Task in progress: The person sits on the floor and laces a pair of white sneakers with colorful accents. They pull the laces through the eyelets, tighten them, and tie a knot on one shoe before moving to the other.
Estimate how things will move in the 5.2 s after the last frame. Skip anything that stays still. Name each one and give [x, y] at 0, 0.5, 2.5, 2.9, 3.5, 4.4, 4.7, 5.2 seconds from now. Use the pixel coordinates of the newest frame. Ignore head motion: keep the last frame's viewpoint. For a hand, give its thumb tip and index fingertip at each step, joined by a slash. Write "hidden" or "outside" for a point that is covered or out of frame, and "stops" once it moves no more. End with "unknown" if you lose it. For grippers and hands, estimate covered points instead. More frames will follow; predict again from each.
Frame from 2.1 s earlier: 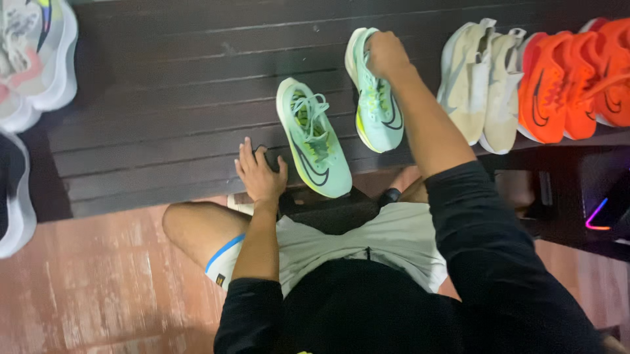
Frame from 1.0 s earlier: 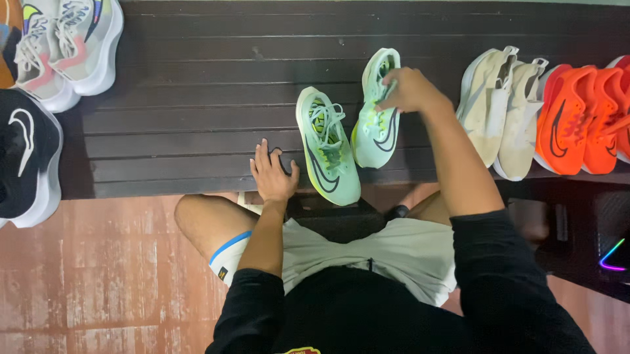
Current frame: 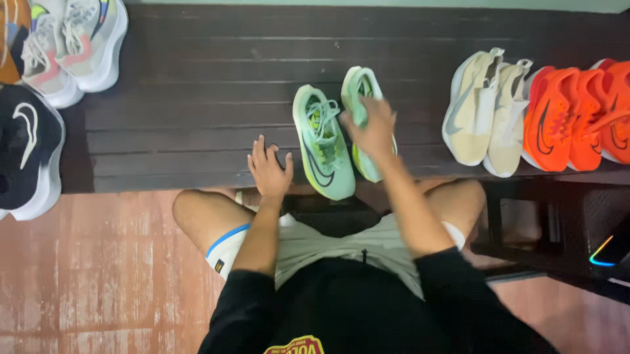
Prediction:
mint green sneaker: [324, 143] [323, 124] hidden hidden hidden hidden hidden [571, 72]
mint green sneaker: [367, 123] [366, 103] hidden hidden hidden hidden hidden [566, 44]
white sneaker with colorful accents: [45, 59] [45, 59] [45, 59] [45, 59] [45, 59] [124, 60] [271, 123] [290, 115]
white sneaker with colorful accents: [93, 41] [93, 41] [93, 41] [93, 41] [93, 41] [178, 51] [296, 167] [274, 192]
left hand: [288, 157]/[277, 151] [304, 132]/[309, 129] [363, 116]/[351, 96] [393, 125]/[389, 100] [324, 115]/[322, 93] [183, 105]/[162, 96] [256, 181]/[247, 170] [265, 139]/[256, 127]
right hand: [343, 117]/[360, 99] [332, 100]/[339, 96] unknown

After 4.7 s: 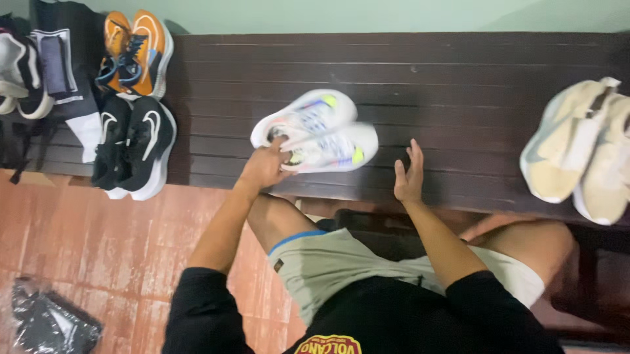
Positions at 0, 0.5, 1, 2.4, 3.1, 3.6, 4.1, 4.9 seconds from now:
white sneaker with colorful accents: [305, 116] [322, 111] [324, 118] [352, 171] [355, 179] [352, 178] stops
white sneaker with colorful accents: [327, 148] [308, 167] [299, 161] [317, 147] [312, 146] stops
white shoelace: hidden [324, 110] [324, 110] [324, 110] [355, 162] [347, 168] [335, 165] [354, 167]
left hand: [294, 171]/[286, 162] [301, 133]/[293, 124] [339, 199]/[317, 179] [345, 159]/[344, 160] [357, 168]/[350, 153] [348, 161]/[350, 158] [303, 160]/[305, 161] [330, 162]/[323, 162]
right hand: [398, 160]/[413, 141] [351, 185]/[359, 165] [332, 148]/[348, 135] [343, 183]/[349, 167] [358, 169]/[358, 166] [344, 178]/[350, 156] [344, 168]/[351, 171] [429, 135]/[423, 138]

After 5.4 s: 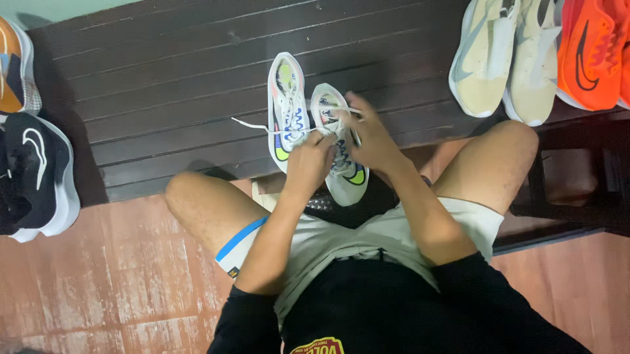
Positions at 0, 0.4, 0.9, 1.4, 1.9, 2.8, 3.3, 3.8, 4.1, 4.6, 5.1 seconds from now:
white sneaker with colorful accents: [340, 146] [340, 149] [352, 130] [342, 134] [341, 138] [334, 143] [331, 142] [334, 135] stops
white shoelace: [327, 130] [324, 128] [334, 135] [332, 135] [338, 138] [332, 142] [332, 139] [341, 150] [345, 152] [347, 153] [338, 145]
left hand: [331, 149]/[335, 140] [325, 149]/[324, 155] [295, 169]/[281, 170] [278, 159]/[274, 172] [288, 136]/[269, 133] [337, 151]/[325, 154] [335, 156]/[337, 158] [360, 198]/[363, 200] [366, 214]/[370, 214] [366, 222]/[361, 227] [326, 148]/[332, 138]
right hand: [349, 141]/[335, 112] [334, 151]/[337, 135] [361, 123]/[358, 114] [350, 129]/[347, 117] [345, 134]/[364, 115] [338, 140]/[334, 122] [329, 135]/[332, 113] [341, 133]/[334, 117] [340, 135]/[334, 119] [341, 135]/[338, 118] [342, 127]/[340, 115]

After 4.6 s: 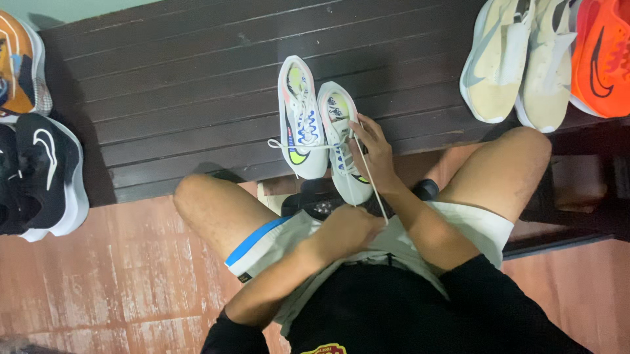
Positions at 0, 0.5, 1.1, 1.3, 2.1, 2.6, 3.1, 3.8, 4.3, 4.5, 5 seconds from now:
white shoelace: [357, 157] [349, 149] [354, 155] [349, 94] [341, 134] [343, 138] [336, 157] [335, 184] [343, 209] [332, 202] [341, 147]
left hand: [377, 228]/[372, 233] [337, 153]/[344, 142] [331, 151]/[339, 136] [329, 151]/[335, 135] [330, 141]/[325, 138] [327, 146]/[327, 134] [326, 141]/[326, 133] [328, 142]/[328, 133] [333, 139]/[331, 130] [335, 140]/[335, 126] [359, 155]/[350, 139]
right hand: [352, 139]/[349, 122] [353, 131]/[351, 119] [366, 145]/[372, 161] [411, 49]/[414, 38] [351, 143]/[354, 142] [342, 155]/[340, 158] [335, 197]/[335, 192] [348, 236]/[335, 235] [342, 259]/[348, 262] [329, 260]/[333, 262] [362, 122]/[358, 107]

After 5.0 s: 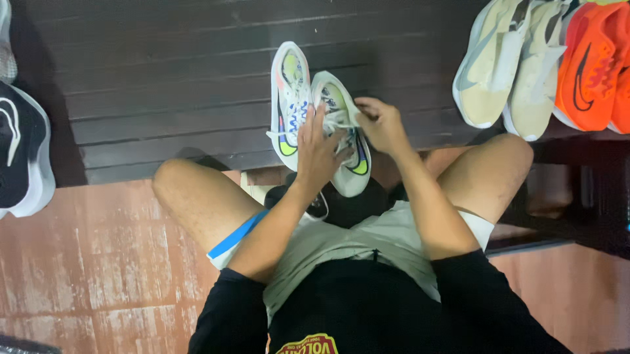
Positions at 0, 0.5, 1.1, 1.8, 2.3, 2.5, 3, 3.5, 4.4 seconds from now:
white sneaker with colorful accents: [342, 135] [341, 134] [341, 134] [343, 132] [334, 130] [334, 131] [331, 128] stops
white sneaker with colorful accents: [290, 102] [290, 102] [290, 102] [293, 100] [268, 95] [257, 95] [252, 94] stops
white shoelace: [340, 133] [340, 133] [340, 133] [340, 133] [340, 133] [340, 133] [324, 146] [323, 146] [329, 159]
left hand: [351, 150]/[342, 133] [344, 145]/[342, 138] [349, 148]/[351, 144] [328, 133]/[300, 104] [264, 104]/[252, 105] [245, 109]/[231, 109] [322, 125]/[318, 107] [321, 128]/[312, 114] [322, 128]/[314, 114]
right hand: [355, 116]/[353, 100] [349, 114]/[357, 105] [350, 113]/[354, 100] [356, 111]/[365, 102] [341, 127]/[353, 123] [331, 139]/[344, 142] [347, 178]/[348, 183] [342, 150]/[341, 145] [345, 176]/[350, 177]

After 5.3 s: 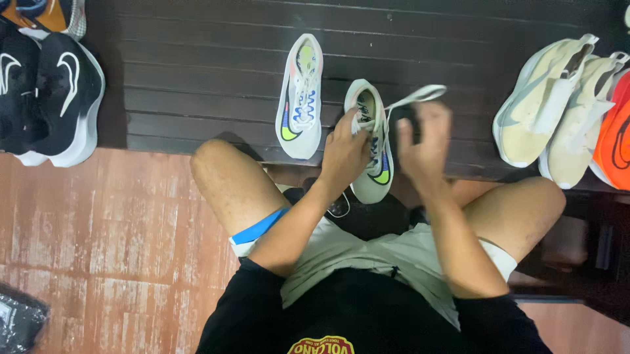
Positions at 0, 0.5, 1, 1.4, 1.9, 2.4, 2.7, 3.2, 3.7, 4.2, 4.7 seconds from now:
white sneaker with colorful accents: [369, 142] [368, 142] [367, 145] [368, 140] [352, 143] [367, 145] [362, 142] [359, 143] [361, 141] [362, 147] [360, 139]
white shoelace: [394, 106] [369, 147] [369, 152] [364, 147] [350, 150] [355, 150] [346, 150] [314, 133] [362, 145] [363, 154] [359, 155]
left hand: [366, 142]/[364, 137] [360, 151]/[357, 147] [370, 152]/[369, 150] [365, 149]/[360, 147] [351, 156]/[350, 156] [340, 134]/[350, 129] [333, 130]/[344, 132] [247, 100]/[245, 87] [356, 128]/[347, 124] [345, 127]/[342, 119] [345, 123]/[341, 118]
right hand: [402, 119]/[412, 106] [389, 129]/[393, 119] [390, 135]/[379, 138] [394, 137]/[384, 141] [366, 147]/[362, 141] [384, 143]/[378, 144] [378, 147]/[373, 145] [375, 149]/[369, 148] [379, 140]/[375, 144] [388, 143]/[387, 155] [373, 157]/[374, 155]

